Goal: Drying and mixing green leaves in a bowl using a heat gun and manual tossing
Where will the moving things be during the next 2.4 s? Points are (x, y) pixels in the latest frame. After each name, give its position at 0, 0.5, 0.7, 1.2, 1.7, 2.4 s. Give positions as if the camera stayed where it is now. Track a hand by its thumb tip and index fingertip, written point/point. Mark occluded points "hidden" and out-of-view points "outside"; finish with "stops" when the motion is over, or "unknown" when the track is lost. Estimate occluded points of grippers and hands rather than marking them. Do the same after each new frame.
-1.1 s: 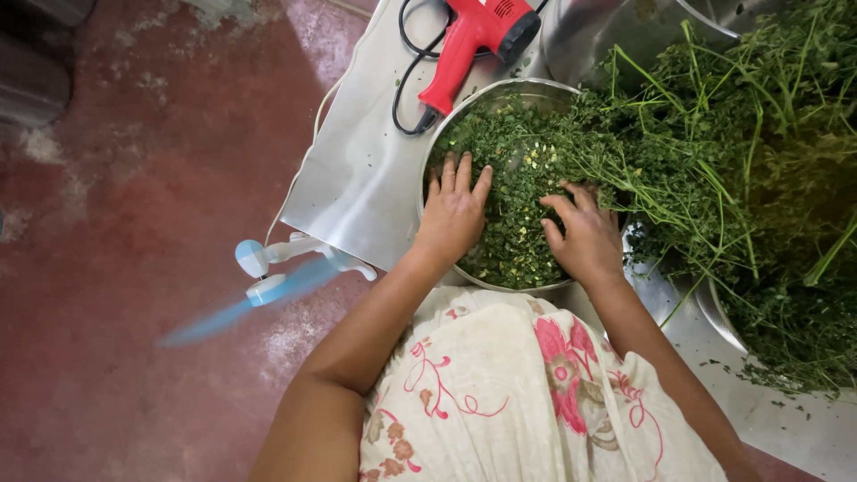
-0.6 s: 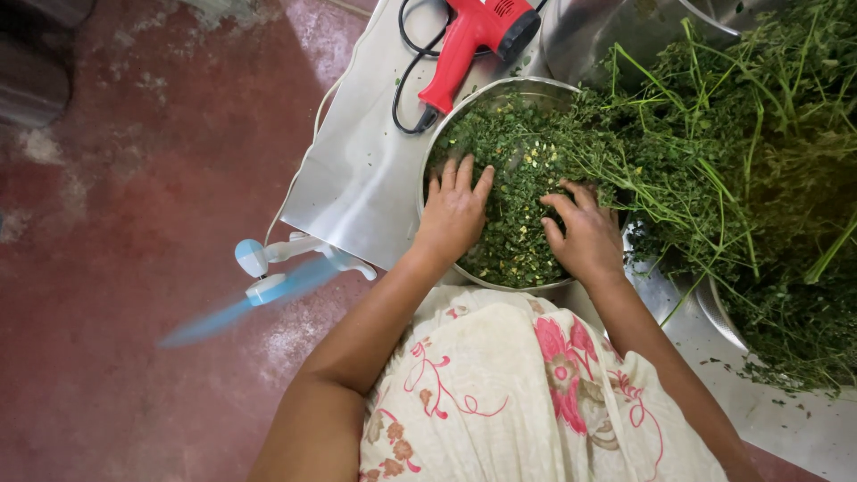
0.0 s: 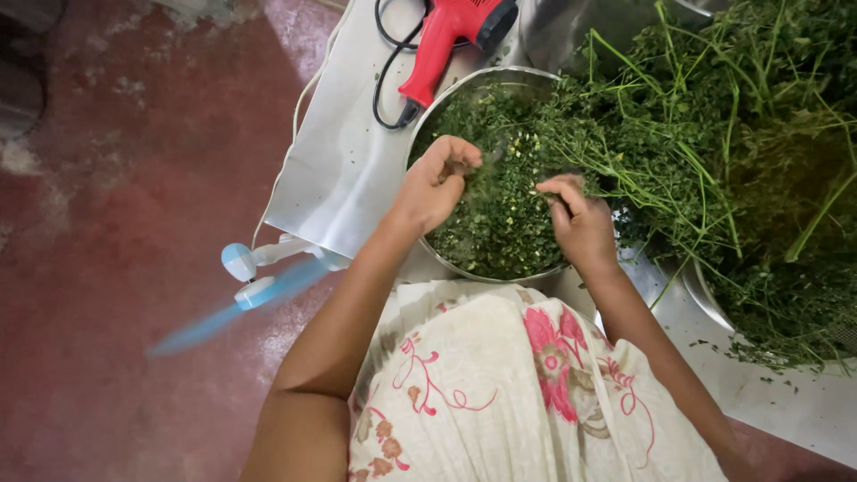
small loose green leaves: (502, 185) (509, 180) (524, 194) (504, 188) (504, 187) (498, 183)
left hand: (457, 178)/(478, 158) (509, 217)/(511, 160) (525, 207)/(529, 202) (476, 156)/(486, 134) (502, 171)/(515, 153) (452, 188)/(480, 163)
right hand: (554, 200)/(537, 189) (532, 209)/(533, 176) (536, 218)/(533, 174) (548, 201)/(539, 182) (525, 217)/(526, 191) (521, 210)/(516, 194)

